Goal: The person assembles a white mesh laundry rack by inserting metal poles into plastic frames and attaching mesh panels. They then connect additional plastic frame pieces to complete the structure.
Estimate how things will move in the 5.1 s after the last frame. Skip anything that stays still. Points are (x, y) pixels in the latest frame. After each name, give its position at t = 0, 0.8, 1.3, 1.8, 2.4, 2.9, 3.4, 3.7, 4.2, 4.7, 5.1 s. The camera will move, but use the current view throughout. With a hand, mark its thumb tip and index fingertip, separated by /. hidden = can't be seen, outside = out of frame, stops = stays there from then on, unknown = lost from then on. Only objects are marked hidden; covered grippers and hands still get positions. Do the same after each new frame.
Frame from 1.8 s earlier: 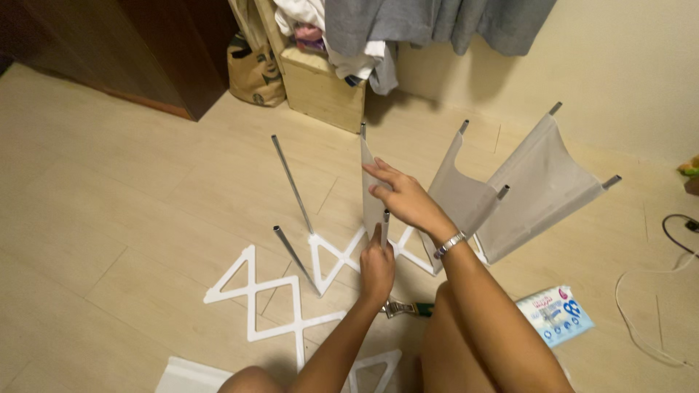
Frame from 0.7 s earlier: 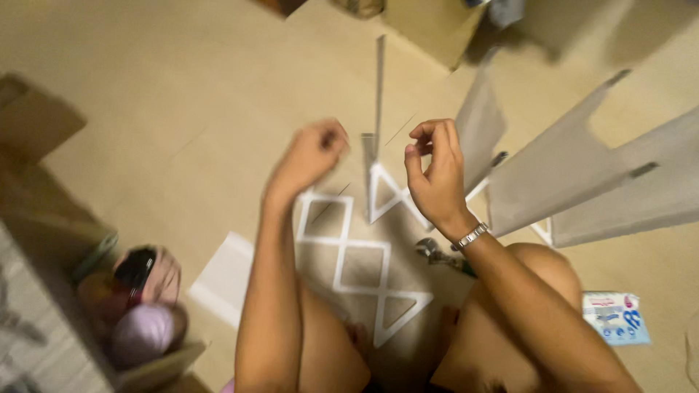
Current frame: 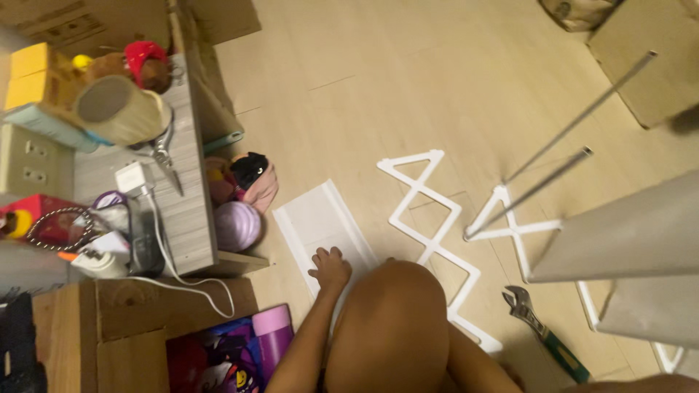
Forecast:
white fabric panel: (328, 242) (342, 175) (444, 153) (464, 154) (457, 177) (484, 251) (487, 244) (488, 252) (490, 263) (458, 194) (433, 154)
left hand: (344, 264)/(337, 255) (307, 160)/(321, 149) (332, 133)/(341, 122) (346, 108)/(350, 99) (344, 106)/(354, 101) (427, 141)/(440, 157) (438, 151)/(449, 163) (431, 150)/(448, 158) (428, 152)/(447, 159) (380, 138)/(403, 130) (359, 131)/(376, 116)
right hand: (391, 259)/(394, 255) (441, 169)/(447, 159) (539, 151)/(546, 144) (553, 162)/(559, 153) (539, 179)/(547, 169) (450, 163)/(456, 155) (462, 159)/(462, 157) (458, 163)/(460, 158) (457, 162)/(459, 160) (424, 209)/(429, 175) (408, 236)/(415, 185)

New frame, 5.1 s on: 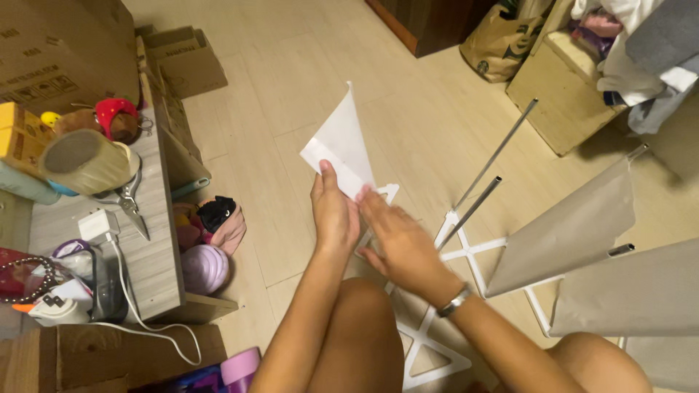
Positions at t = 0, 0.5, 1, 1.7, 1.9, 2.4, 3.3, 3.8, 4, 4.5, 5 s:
white fabric panel: (344, 158) (360, 155) (471, 28) (560, 3) (566, 6) (566, 24) (597, 14) outside outside outside outside
left hand: (319, 162)/(334, 150) (321, 155)/(317, 133) (424, 156)/(431, 154) (525, 102)/(499, 69) (528, 101)/(499, 66) (519, 149)/(503, 146) (526, 148)/(507, 138) (530, 146)/(503, 156) (527, 149)/(496, 156) (518, 152)/(491, 159) (515, 160)/(490, 165)
right hand: (365, 252)/(367, 205) (424, 191)/(417, 169) (537, 65)/(532, 52) (614, 74)/(618, 57) (608, 74)/(614, 53) (620, 84)/(625, 65) (608, 93)/(612, 66) (599, 97)/(597, 68) (598, 98)/(595, 70) (603, 96)/(600, 71) (605, 101)/(596, 79)

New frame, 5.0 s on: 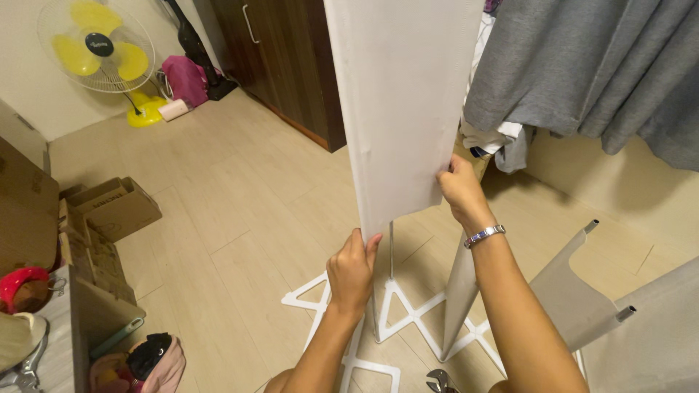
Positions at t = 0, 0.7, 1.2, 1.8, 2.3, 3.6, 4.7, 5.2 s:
white fabric panel: (402, 98) (455, 74) (448, 79) (418, 103) (420, 112) (409, 126) (375, 143) (390, 172)
left hand: (378, 235)/(364, 243) (372, 239)/(363, 216) (376, 242)/(373, 215) (374, 241)/(377, 234) (373, 242)/(376, 236) (369, 244)/(367, 233) (354, 226)/(359, 236) (359, 231)/(364, 234)
right hand: (438, 174)/(427, 161) (438, 170)/(430, 161) (449, 167)/(443, 157) (446, 172)/(437, 162) (451, 174)/(438, 160) (453, 173)/(441, 164) (436, 176)/(428, 157) (431, 177)/(425, 159)

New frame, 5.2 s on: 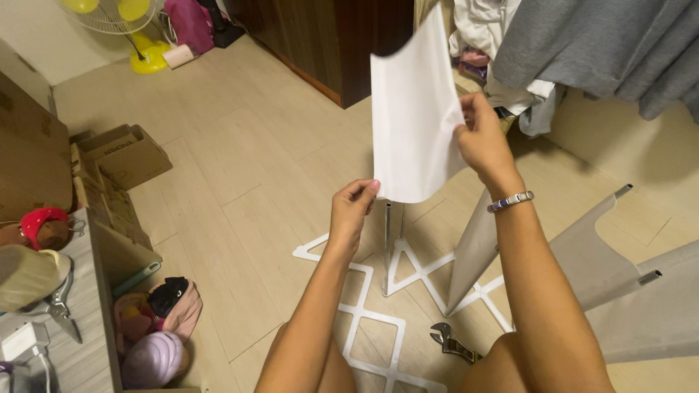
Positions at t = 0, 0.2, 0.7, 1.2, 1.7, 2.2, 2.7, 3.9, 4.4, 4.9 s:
white fabric panel: (415, 120) (413, 95) (424, 94) (437, 79) (372, 58) (362, 47) (368, 46) (316, 61) (316, 65) (319, 68)
left hand: (378, 182)/(382, 185) (384, 192)/(387, 192) (388, 201)/(390, 200) (396, 211)/(390, 203) (393, 217)/(384, 214) (392, 182)/(384, 168) (375, 178)/(377, 166) (354, 181)/(356, 173) stops
right hand: (458, 128)/(453, 108) (467, 120)/(462, 105) (479, 129)/(467, 111) (481, 133)/(477, 127) (448, 115)/(438, 97) (414, 108)/(405, 98) (412, 126)/(407, 111) (409, 131)/(396, 130) (399, 132)/(390, 134) (406, 132)/(394, 136)

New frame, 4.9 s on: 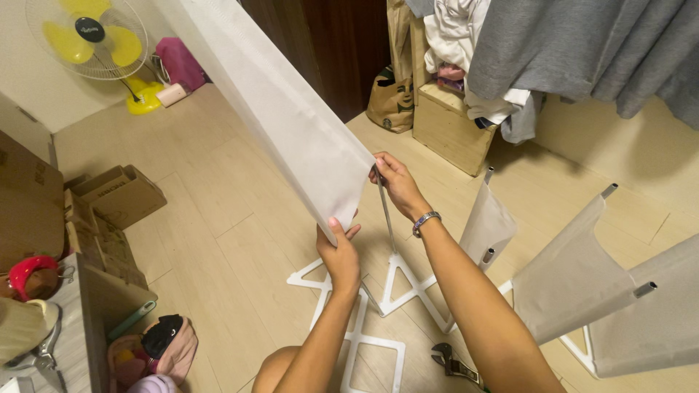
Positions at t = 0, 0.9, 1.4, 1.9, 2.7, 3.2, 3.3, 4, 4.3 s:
white fabric panel: (284, 109) (319, 111) (348, 109) (334, 162) (345, 213) (352, 218) (360, 224) (365, 253) (370, 254)
left hand: (331, 217)/(335, 205) (361, 222)/(364, 220) (370, 235)/(368, 241) (385, 261)/(349, 232) (385, 267)/(369, 263) (383, 265)/(373, 267) (385, 269)/(375, 272) (382, 289)/(373, 288) (370, 308)/(362, 299)
right hand: (378, 160)/(368, 164) (389, 160)/(380, 162) (400, 136)/(405, 119) (323, 95)/(328, 26) (352, 166)/(348, 144) (391, 184)/(362, 165) (392, 191)/(365, 171) (402, 227)/(373, 203) (400, 239)/(370, 209)

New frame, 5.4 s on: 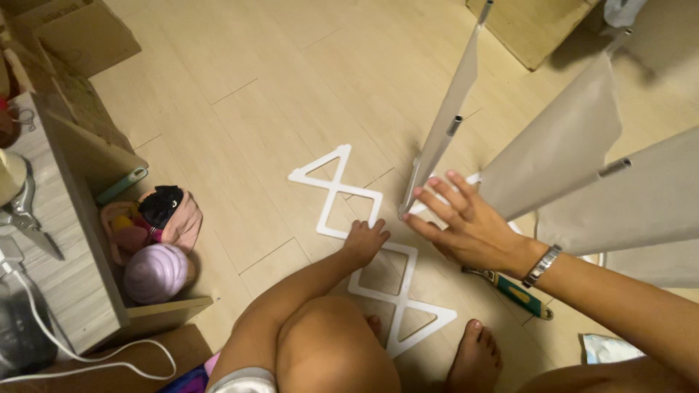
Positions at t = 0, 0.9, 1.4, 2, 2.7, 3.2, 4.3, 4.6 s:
white plastic zigzag frame: (369, 242) (434, 173) outside outside outside outside outside outside
left hand: (370, 249)/(382, 237) (349, 160)/(348, 129) outside (438, 4)/(455, 30) (460, 40)/(461, 33) (465, 12)/(461, 22) (472, 16)/(473, 27) (471, 15)/(469, 20)
right hand: (434, 230)/(406, 218) (482, 244)/(427, 170) outside outside outside outside outside outside

